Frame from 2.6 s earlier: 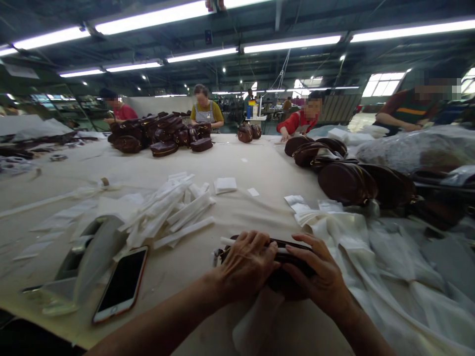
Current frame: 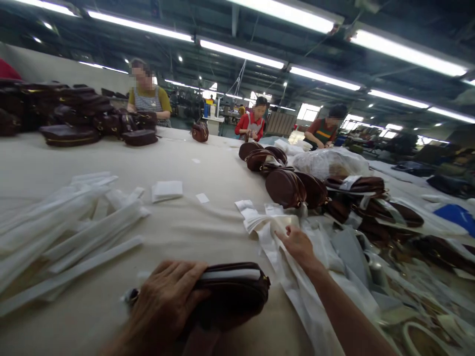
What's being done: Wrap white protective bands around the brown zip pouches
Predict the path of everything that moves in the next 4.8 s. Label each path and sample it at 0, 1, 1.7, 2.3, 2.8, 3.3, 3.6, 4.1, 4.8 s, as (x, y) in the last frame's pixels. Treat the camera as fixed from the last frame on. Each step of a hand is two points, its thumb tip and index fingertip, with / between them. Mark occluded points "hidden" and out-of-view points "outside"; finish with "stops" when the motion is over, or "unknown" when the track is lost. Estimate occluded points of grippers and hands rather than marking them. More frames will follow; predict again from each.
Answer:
brown zip pouch: (212, 297) (203, 307) (186, 320) (186, 309) (199, 311) (194, 315) (199, 311) (209, 304) outside
translucent white wrapping band: (286, 247) (175, 301) (184, 283) (194, 236) (171, 284) (212, 291) (207, 278) (210, 285) (182, 322)
narrow white zipper cover strip: (226, 275) hidden (212, 294) (204, 287) (213, 286) (221, 284) (226, 283) (231, 283) hidden
left hand: (206, 285)/(207, 266) (196, 283)/(203, 276) (193, 293)/(159, 249) (195, 296)/(168, 247) (197, 290)/(189, 262) (201, 294)/(212, 269) (200, 294)/(211, 276) (200, 291)/(214, 276) (187, 297)/(202, 267)
right hand: (278, 231)/(284, 235) (218, 279)/(200, 284) (191, 274)/(202, 283) (231, 225)/(216, 222) (212, 276)/(185, 276) (220, 261)/(196, 256) (222, 258)/(199, 255) (214, 267)/(208, 263) unknown

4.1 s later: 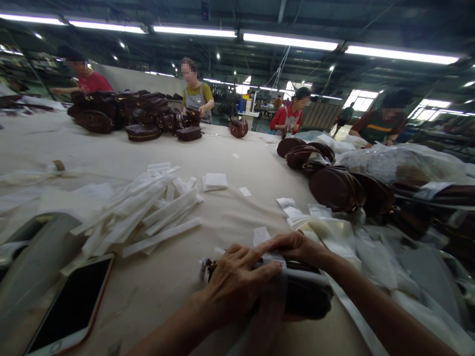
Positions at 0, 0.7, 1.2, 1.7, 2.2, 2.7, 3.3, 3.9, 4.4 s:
brown zip pouch: (275, 289) (298, 349) (276, 318) (271, 307) (272, 308) (274, 312) (276, 313) (275, 308) (274, 309)
translucent white wrapping band: (274, 272) (268, 297) (273, 276) (275, 268) (277, 271) (268, 259) (273, 272) (277, 294) (273, 295)
left hand: (270, 275)/(281, 265) (272, 277)/(277, 254) (268, 275)/(272, 261) (268, 267)/(267, 263) (267, 265)/(266, 266) (259, 252)/(267, 257) (267, 261)/(270, 270) (270, 303)/(265, 309) (271, 325)/(267, 329)

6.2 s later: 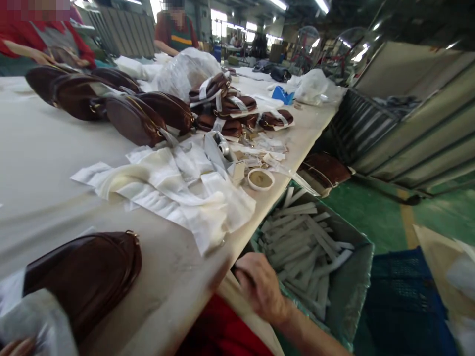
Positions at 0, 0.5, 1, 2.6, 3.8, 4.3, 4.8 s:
brown zip pouch: hidden hidden (26, 317) (1, 328) (4, 330) outside (30, 325)
translucent white wrapping band: hidden hidden (13, 298) outside outside outside outside
flat white padded strip: hidden hidden (313, 257) (122, 287) outside stops
right hand: (241, 274)/(235, 265) (299, 262)/(301, 262) (292, 261)/(295, 262) (87, 329)/(85, 329) (84, 339)/(37, 353) (23, 291)/outside (73, 254)/(82, 238)

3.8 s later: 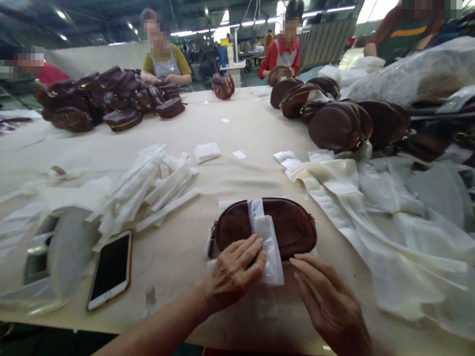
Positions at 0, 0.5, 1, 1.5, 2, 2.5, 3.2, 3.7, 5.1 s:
translucent white wrapping band: (258, 218) (256, 214) (254, 214) (254, 214) (259, 220) (255, 220) (258, 223) (258, 223) (259, 232)
left hand: (257, 266)/(265, 257) (260, 269)/(268, 257) (257, 269)/(267, 259) (254, 270)/(263, 260) (252, 269)/(263, 258) (255, 272)/(265, 265) (256, 272)/(260, 271) (258, 271)/(264, 266) (262, 272)/(264, 269)
right hand: (301, 280)/(289, 265) (272, 216)/(262, 209) (284, 209)/(281, 199) (265, 205)/(256, 207) (270, 206)/(266, 213) (272, 249)/(258, 241) (272, 269)/(258, 255) (267, 266)/(257, 255) (279, 335)/(264, 335)

